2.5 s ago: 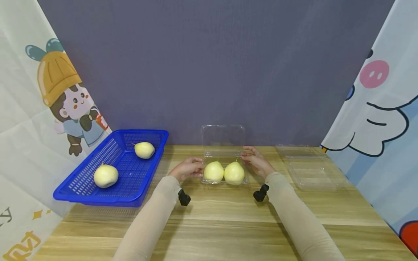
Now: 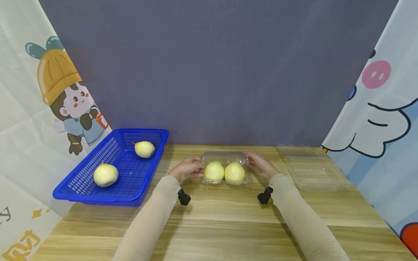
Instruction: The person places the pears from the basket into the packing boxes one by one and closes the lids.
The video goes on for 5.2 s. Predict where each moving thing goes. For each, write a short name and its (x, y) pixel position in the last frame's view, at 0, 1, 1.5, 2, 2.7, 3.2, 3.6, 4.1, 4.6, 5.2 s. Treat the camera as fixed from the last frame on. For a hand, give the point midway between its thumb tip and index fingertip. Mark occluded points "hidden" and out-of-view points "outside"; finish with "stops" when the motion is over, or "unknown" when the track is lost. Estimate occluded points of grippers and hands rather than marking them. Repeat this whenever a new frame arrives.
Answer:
left hand: (205, 165) (204, 165) (203, 165) (201, 166) (203, 174) stops
right hand: (247, 155) (246, 157) (246, 158) (246, 158) (246, 158) (246, 158) (247, 158) (249, 163) (251, 171) (248, 184)

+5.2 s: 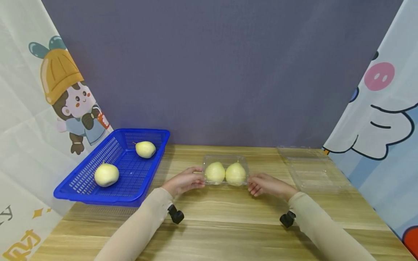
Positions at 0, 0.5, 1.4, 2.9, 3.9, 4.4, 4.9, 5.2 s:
left hand: (205, 176) (205, 177) (205, 177) (205, 177) (206, 168) (213, 167) stops

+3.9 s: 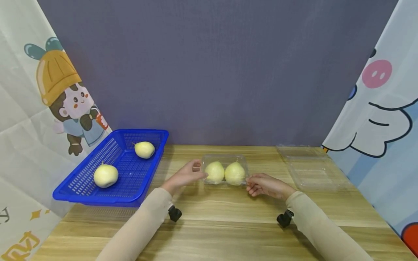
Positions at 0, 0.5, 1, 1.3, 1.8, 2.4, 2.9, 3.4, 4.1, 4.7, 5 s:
clear plastic clamshell box with two pears: (225, 170) (225, 171) (225, 171) (225, 170) (225, 170) (225, 170) (225, 171) (225, 171) (219, 168) (209, 164) (207, 163)
left hand: (205, 168) (212, 167) (213, 169) (214, 169) (214, 170) (213, 170) (214, 170) (214, 170) (207, 167) (197, 164) (195, 163)
right hand: (249, 185) (249, 185) (249, 185) (250, 178) (249, 168) (242, 170) (240, 174) (240, 174) (232, 170) (222, 166) (219, 165)

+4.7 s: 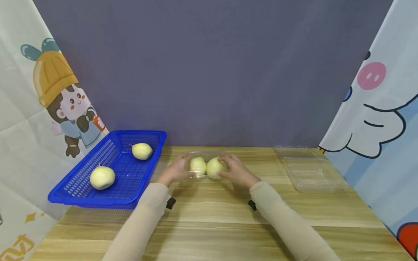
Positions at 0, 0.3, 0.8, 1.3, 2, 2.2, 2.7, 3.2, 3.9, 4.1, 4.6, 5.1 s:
clear plastic clamshell box with two pears: (206, 165) (204, 164) (201, 163) (198, 160) (195, 156) (195, 155) stops
left hand: (195, 166) (192, 164) (189, 163) (185, 160) (181, 157) (180, 155) (180, 153) unknown
right hand: (219, 167) (217, 166) (213, 164) (209, 162) (207, 157) (207, 156) (206, 154) (206, 153) (207, 154) (206, 153) (204, 154) (212, 154)

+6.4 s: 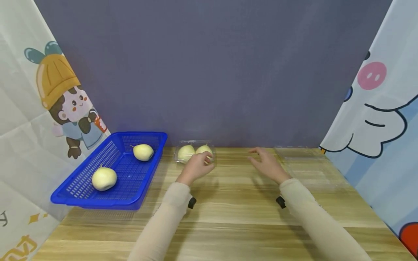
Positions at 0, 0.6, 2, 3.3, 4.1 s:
left hand: (216, 162) (227, 162) (264, 172) (273, 177) (277, 174)
right hand: (250, 155) (274, 156) (335, 165) (342, 176) (337, 175)

